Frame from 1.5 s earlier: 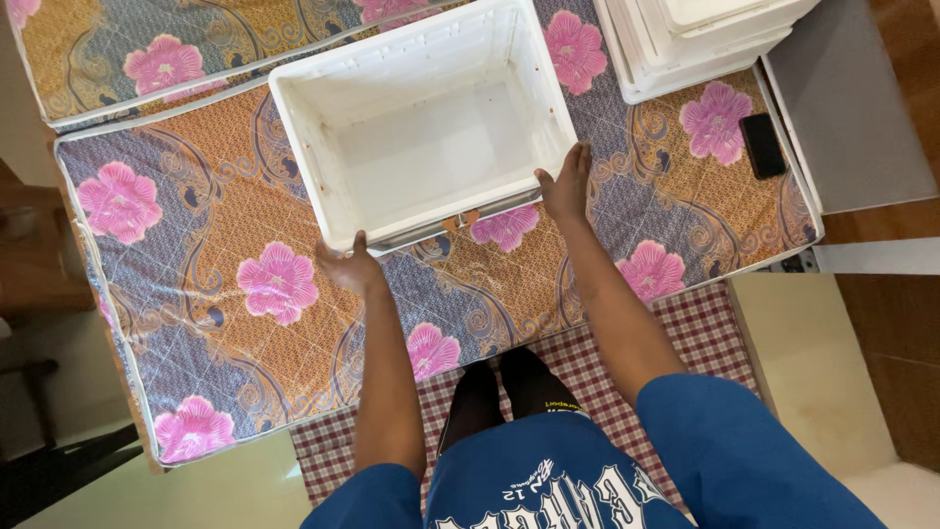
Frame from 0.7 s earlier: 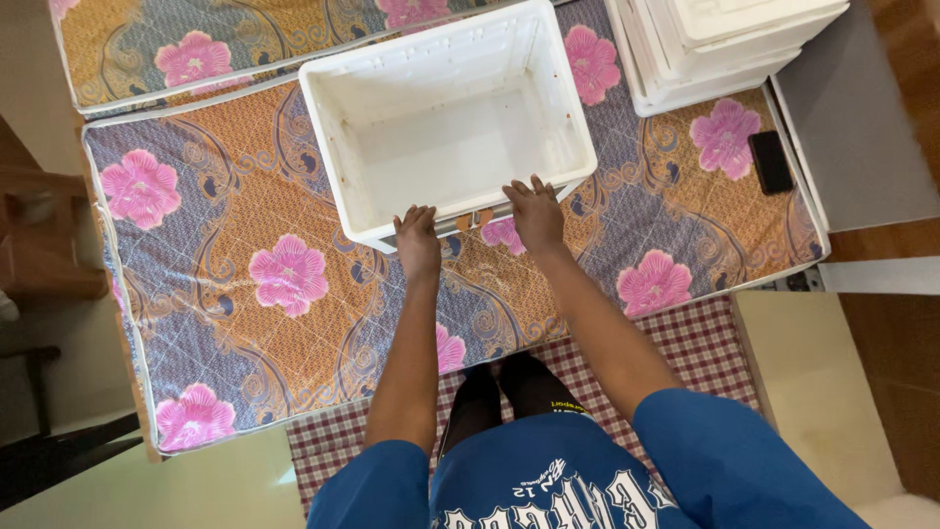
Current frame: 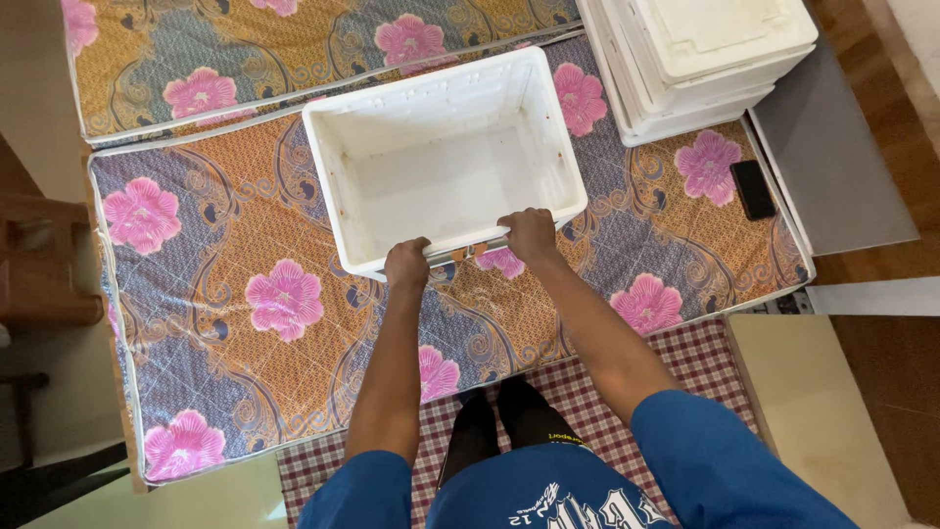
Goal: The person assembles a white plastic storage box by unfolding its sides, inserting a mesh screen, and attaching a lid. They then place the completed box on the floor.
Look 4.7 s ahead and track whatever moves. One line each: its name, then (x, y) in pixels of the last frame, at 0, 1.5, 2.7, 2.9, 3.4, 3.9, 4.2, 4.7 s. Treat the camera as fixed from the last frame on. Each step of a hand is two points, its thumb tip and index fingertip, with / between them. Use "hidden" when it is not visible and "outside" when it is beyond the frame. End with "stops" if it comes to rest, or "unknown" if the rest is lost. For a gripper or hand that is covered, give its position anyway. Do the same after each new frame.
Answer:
left hand: (417, 252)/(428, 242) (348, 238)/(325, 222) (350, 245)/(327, 216) (347, 246)/(329, 215) (351, 235)/(327, 206) (341, 190)/(319, 165) (332, 157)/(309, 129) (342, 137)/(321, 86)
right hand: (508, 233)/(498, 226) (567, 180)/(574, 147) (567, 188)/(574, 147) (570, 188)/(574, 147) (562, 172)/(569, 137) (551, 126)/(552, 96) (541, 98)/(545, 61) (509, 81)/(523, 35)

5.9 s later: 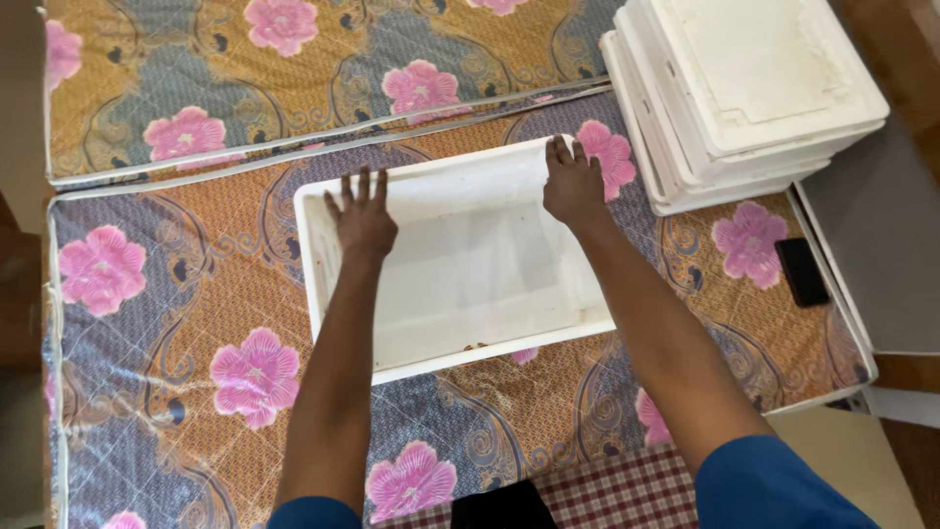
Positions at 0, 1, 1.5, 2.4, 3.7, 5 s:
white plastic storage box: (458, 260) (445, 243) (449, 249) (460, 256) stops
left hand: (373, 216)/(381, 166) (323, 336)/(304, 319) (327, 356)/(311, 339) (329, 373)/(344, 330) outside outside
right hand: (555, 185)/(553, 141) (605, 266)/(598, 243) (615, 297)/(612, 274) (654, 352)/(660, 314) outside outside

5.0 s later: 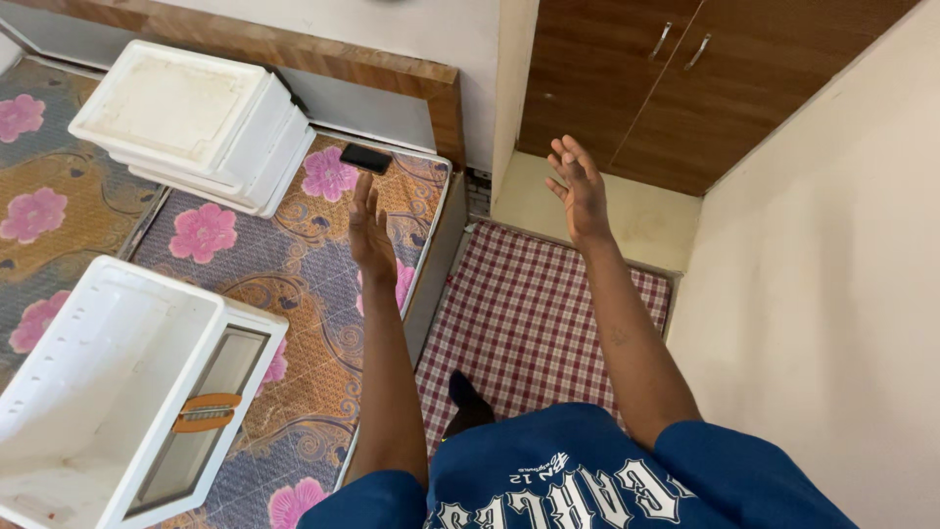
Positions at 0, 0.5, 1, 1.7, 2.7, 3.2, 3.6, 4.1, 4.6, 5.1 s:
left hand: (353, 209)/(361, 175) (325, 157)/(336, 128) (331, 133)/(339, 110) (371, 121)/(357, 104) (316, 137)/(304, 121) (250, 141)/(245, 127) (243, 129)/(238, 124) (234, 100)/(231, 106) (221, 98)/(224, 109) (199, 131)/(211, 141)
right hand: (571, 155)/(566, 138) (549, 98)/(547, 90) (538, 47)/(531, 43) outside outside outside outside outside (292, 15)/(291, 24) (271, 69)/(273, 80)

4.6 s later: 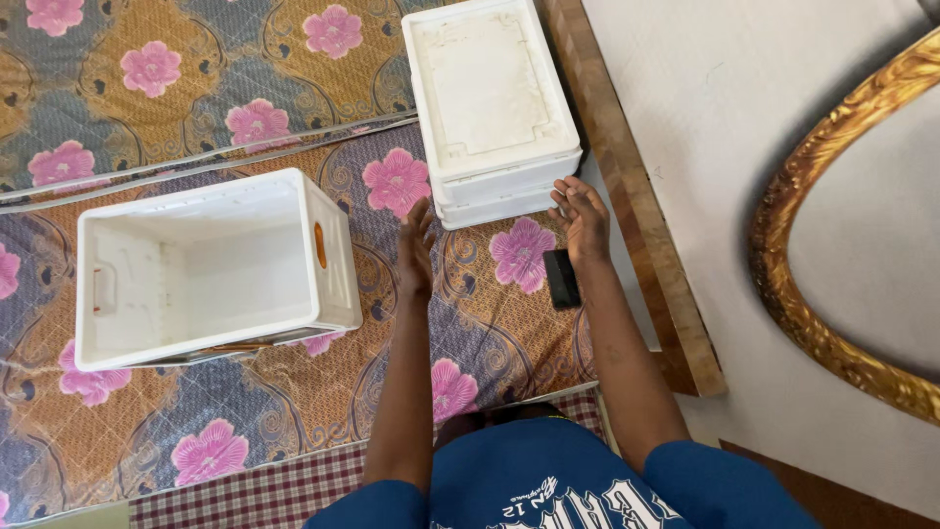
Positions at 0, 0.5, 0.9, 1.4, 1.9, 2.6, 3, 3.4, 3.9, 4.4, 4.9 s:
white plastic lid: (489, 85) (489, 85) (489, 85) (472, 90) (473, 84) (478, 82) (471, 60) (452, 56) (451, 115) (438, 140) (429, 168)
left hand: (407, 224)/(419, 199) (393, 177)/(406, 171) (403, 167)/(407, 173) (421, 174)/(415, 177) (424, 171)/(421, 171) (421, 159)/(421, 154) (416, 159)/(416, 153) (406, 149)/(407, 140) (361, 185)/(358, 170) (375, 240)/(358, 212) (387, 275)/(369, 251)
right hand: (571, 192)/(568, 180) (523, 162)/(518, 163) (510, 167)/(506, 169) (507, 172)/(503, 175) (479, 168)/(479, 175) (475, 150)/(478, 146) (474, 141)/(481, 135) (498, 151)/(500, 142) (568, 216)/(562, 180) (606, 238)/(566, 202) (517, 315)/(516, 278)

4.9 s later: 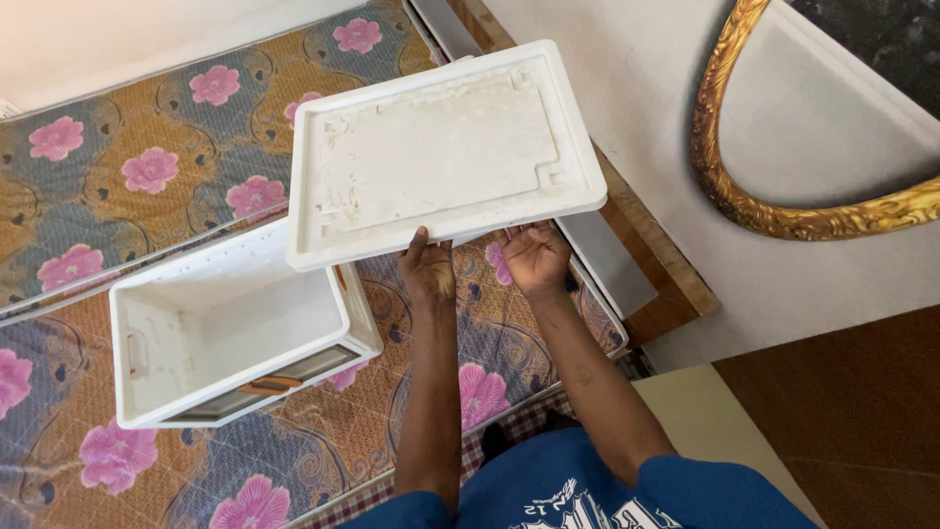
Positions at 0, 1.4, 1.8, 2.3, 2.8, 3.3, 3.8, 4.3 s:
white plastic lid: (441, 154) (425, 350) (291, 369) (185, 387) (167, 328) (167, 302) (189, 294) (198, 295)
left hand: (424, 231)/(405, 220) (381, 497)/(349, 468) outside/(202, 499) outside/(90, 509) (98, 446)/(92, 432) (119, 395)/(113, 389) (143, 377)/(138, 370) (154, 372)/(151, 365)
right hand: (538, 227)/(531, 202) (582, 428)/(575, 378) (439, 453)/(443, 409) (311, 463)/(330, 413) (279, 376)/(296, 343) (255, 339)/(273, 316) (269, 330)/(287, 313) (284, 321)/(295, 315)

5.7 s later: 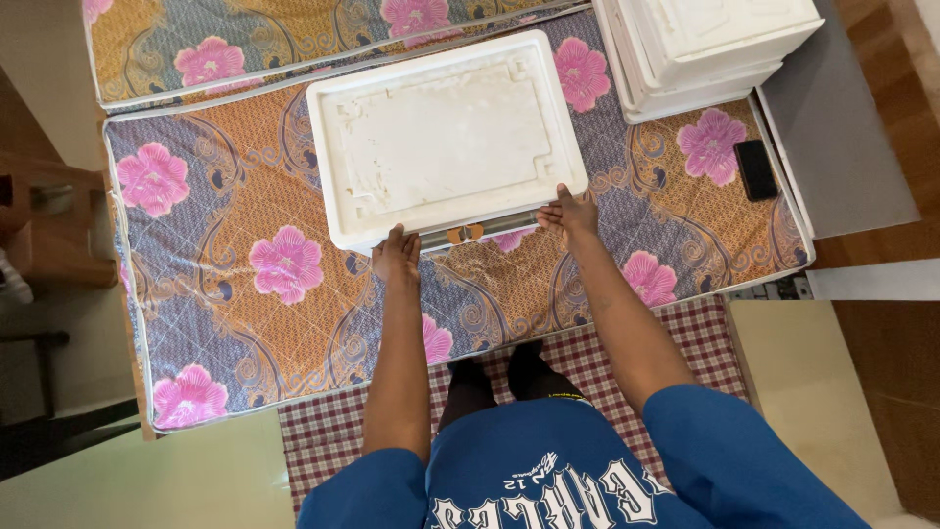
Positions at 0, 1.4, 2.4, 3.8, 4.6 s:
left hand: (399, 225)/(394, 234) (399, 239)/(360, 252) (440, 243)/(444, 225) (421, 222)/(421, 216) (383, 232)/(346, 217)
right hand: (561, 185)/(551, 201) (549, 201)/(569, 175) (515, 214)/(508, 206) stops

